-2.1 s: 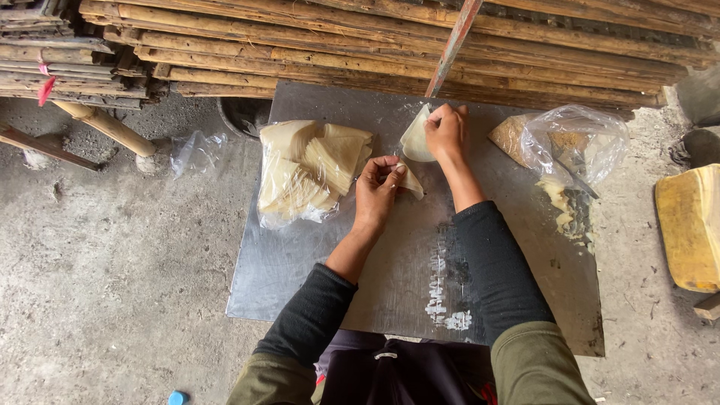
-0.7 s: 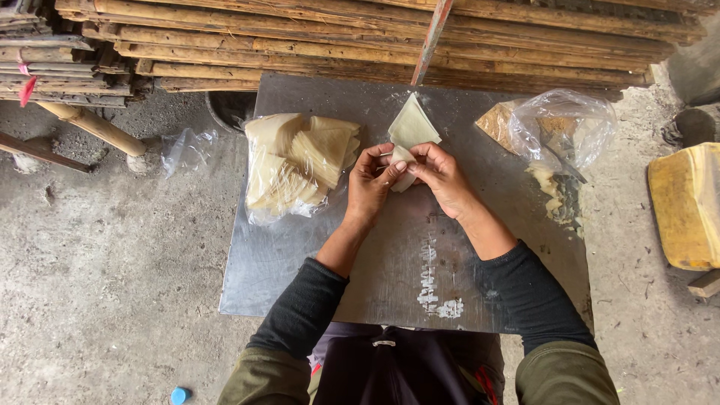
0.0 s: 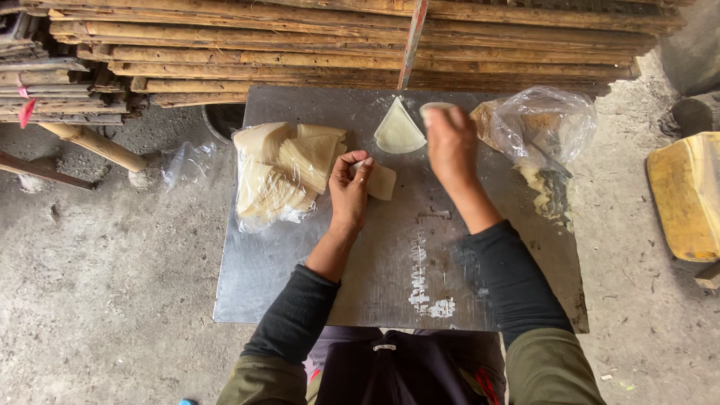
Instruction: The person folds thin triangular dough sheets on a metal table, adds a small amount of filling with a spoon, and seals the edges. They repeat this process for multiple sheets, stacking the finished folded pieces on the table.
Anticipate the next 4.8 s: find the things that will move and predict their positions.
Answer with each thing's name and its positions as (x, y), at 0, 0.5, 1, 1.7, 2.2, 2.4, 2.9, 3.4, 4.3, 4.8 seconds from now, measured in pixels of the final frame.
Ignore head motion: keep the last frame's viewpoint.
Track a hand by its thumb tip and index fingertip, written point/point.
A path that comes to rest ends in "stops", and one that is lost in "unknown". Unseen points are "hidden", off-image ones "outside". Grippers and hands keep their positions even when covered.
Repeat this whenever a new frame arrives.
thin triangular dough sheet: (436, 113) (398, 127) (399, 129) (399, 131) (399, 131) hidden hidden hidden hidden hidden
thin triangular dough sheet: (380, 181) (381, 180) (382, 181) (371, 167) (443, 119) (396, 131) (397, 130) (398, 126) (411, 129) (401, 128)
left hand: (368, 161)/(365, 156) (368, 161)/(365, 157) (368, 162)/(365, 158) (348, 154)/(361, 151) (347, 153)/(363, 153) (354, 155)/(367, 157) (356, 157)/(367, 158) (382, 158)/(384, 152) (390, 106)/(391, 102) (377, 158)/(379, 150)
right hand: (431, 119)/(427, 113) (404, 148)/(400, 139) (397, 153)/(392, 143) (374, 188)/(373, 163) (441, 121)/(437, 118) (407, 142)/(403, 135) (403, 157)/(396, 149) stops

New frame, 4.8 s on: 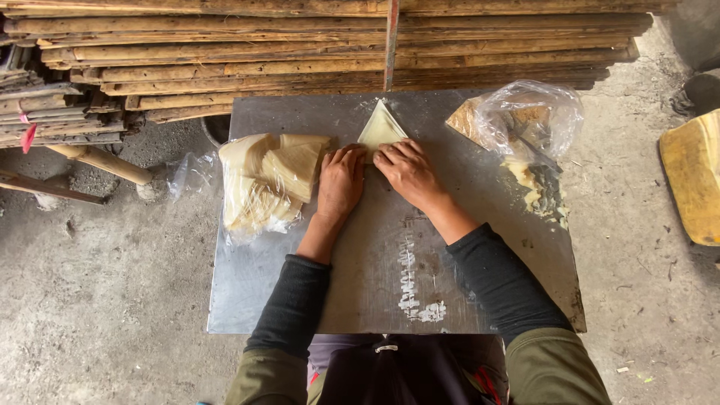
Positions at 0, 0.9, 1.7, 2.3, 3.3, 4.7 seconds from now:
clear plastic bag of dough sheets: (268, 181) (268, 181) (270, 175) (278, 207) (268, 205) (273, 197)
thin triangular dough sheet: (381, 127) (372, 140) (376, 152) stops
left hand: (360, 159)/(362, 151) (359, 175)/(364, 160) (236, 227)/(228, 225) (305, 311)/(287, 278) (259, 262)/(245, 253) (256, 263)/(246, 255)
right hand: (389, 161)/(379, 154) (398, 131)/(393, 122) (293, 197)/(289, 197) (337, 244)/(333, 241) (286, 279)/(271, 267) (261, 219)/(256, 211)

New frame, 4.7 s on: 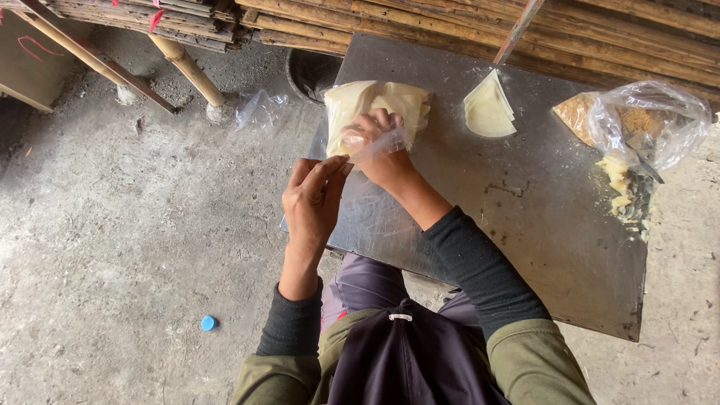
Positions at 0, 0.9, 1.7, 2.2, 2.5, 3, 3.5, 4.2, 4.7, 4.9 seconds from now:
stack of triangular dough sheets: hidden (441, 210) (458, 200) stops
small bunch of thin dough sheets: hidden (358, 198) (356, 187) (436, 215) (442, 214) (461, 212) stops
left hand: (347, 168)/(342, 157) (349, 192)/(344, 177) (334, 205)/(325, 203) (348, 244)/(324, 191) (343, 209)/(346, 190) (320, 167)/(317, 180) (365, 170)/(372, 173) (366, 173)/(374, 164) (347, 164)/(368, 158) (335, 163)/(350, 160)
right hand: (346, 143)/(344, 135) (458, 190)/(454, 184) (345, 190)/(346, 184) (452, 216)/(449, 199) (399, 194)/(391, 163) (373, 196)/(390, 203) (368, 187)/(368, 165) (378, 169)/(379, 151) (395, 165)/(408, 146) (371, 158)/(368, 125)

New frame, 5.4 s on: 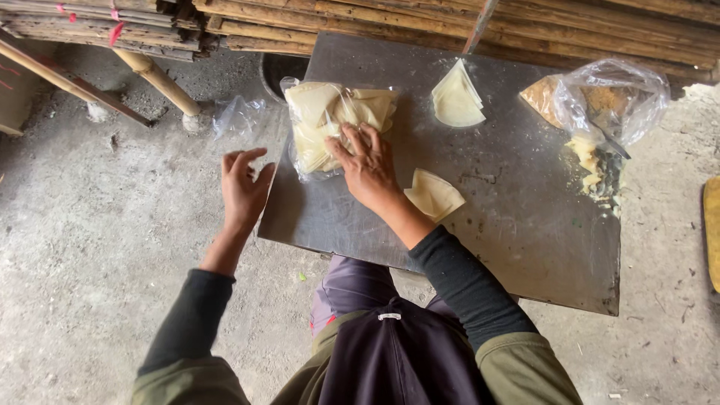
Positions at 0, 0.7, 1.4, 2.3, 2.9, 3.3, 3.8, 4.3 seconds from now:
small bunch of thin dough sheets: (416, 199) (407, 215) (406, 228) (434, 140) (442, 139) (446, 143) (444, 152) (434, 155)
left hand: (276, 170)/(269, 153) (350, 205)/(346, 186) (408, 225)/(403, 213) (419, 134)/(431, 137) (443, 146)/(440, 144) (439, 144)/(437, 145) (442, 147)/(443, 146) (432, 138)/(429, 143)
right hand: (349, 159)/(330, 136) (413, 226)/(421, 191) (419, 220)/(415, 196) (440, 155)/(446, 141) (453, 146)/(456, 130) (460, 140)/(454, 136) (456, 143)/(454, 138) (466, 136)/(464, 132)

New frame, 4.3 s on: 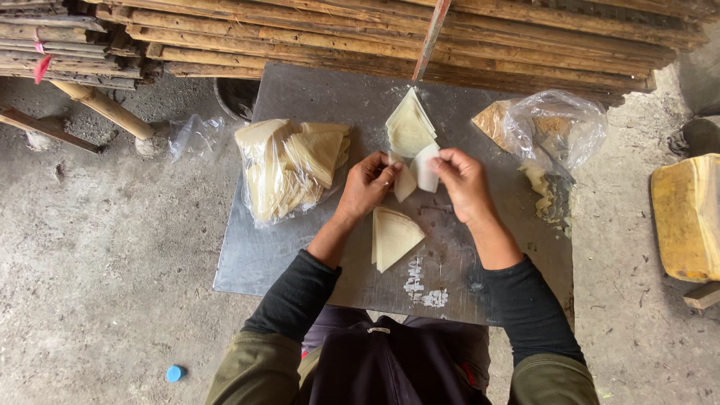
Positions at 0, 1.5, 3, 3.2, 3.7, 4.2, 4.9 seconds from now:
small bunch of thin dough sheets: (403, 180) (381, 154) (394, 155) (396, 155) (404, 141) (397, 144) (393, 144)
thin triangular dough sheet: (426, 168) (407, 117) stops
left hand: (398, 166)/(396, 170) (374, 148)/(376, 145) (385, 152)/(389, 150) (389, 153)/(392, 153) (407, 172)/(407, 162) (394, 161)/(397, 165) (392, 156)/(394, 159)
right hand: (432, 162)/(429, 157) (406, 152)/(402, 140) (399, 156)/(396, 150) (399, 153)/(400, 146) (416, 142)/(413, 143) (407, 153)/(402, 148) (398, 162)/(395, 153)

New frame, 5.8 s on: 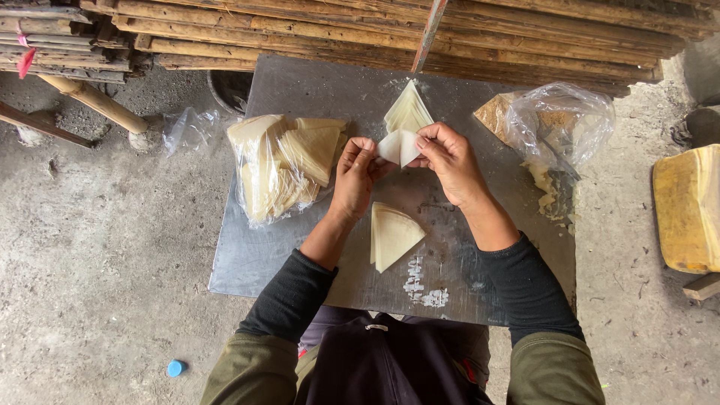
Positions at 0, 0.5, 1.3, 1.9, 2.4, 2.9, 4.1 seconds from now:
small bunch of thin dough sheets: (394, 147) (402, 151) (403, 169) (372, 143) (370, 143) (368, 139) (414, 165)
thin triangular dough sheet: (409, 147) (406, 155) (414, 166) (453, 136) (407, 123) (405, 122) (408, 117)
left hand: (369, 141)/(374, 145) (380, 148)/(382, 152) (391, 157)/(388, 153) (366, 140)/(365, 135) (364, 138)/(366, 137) (363, 136)/(365, 136) (386, 144)/(388, 129)
right hand: (420, 139)/(416, 143) (413, 150)/(409, 148) (406, 161)/(407, 142) (459, 123)/(463, 109) (411, 143)/(407, 135) (406, 152)/(404, 146) (428, 149)/(422, 143)

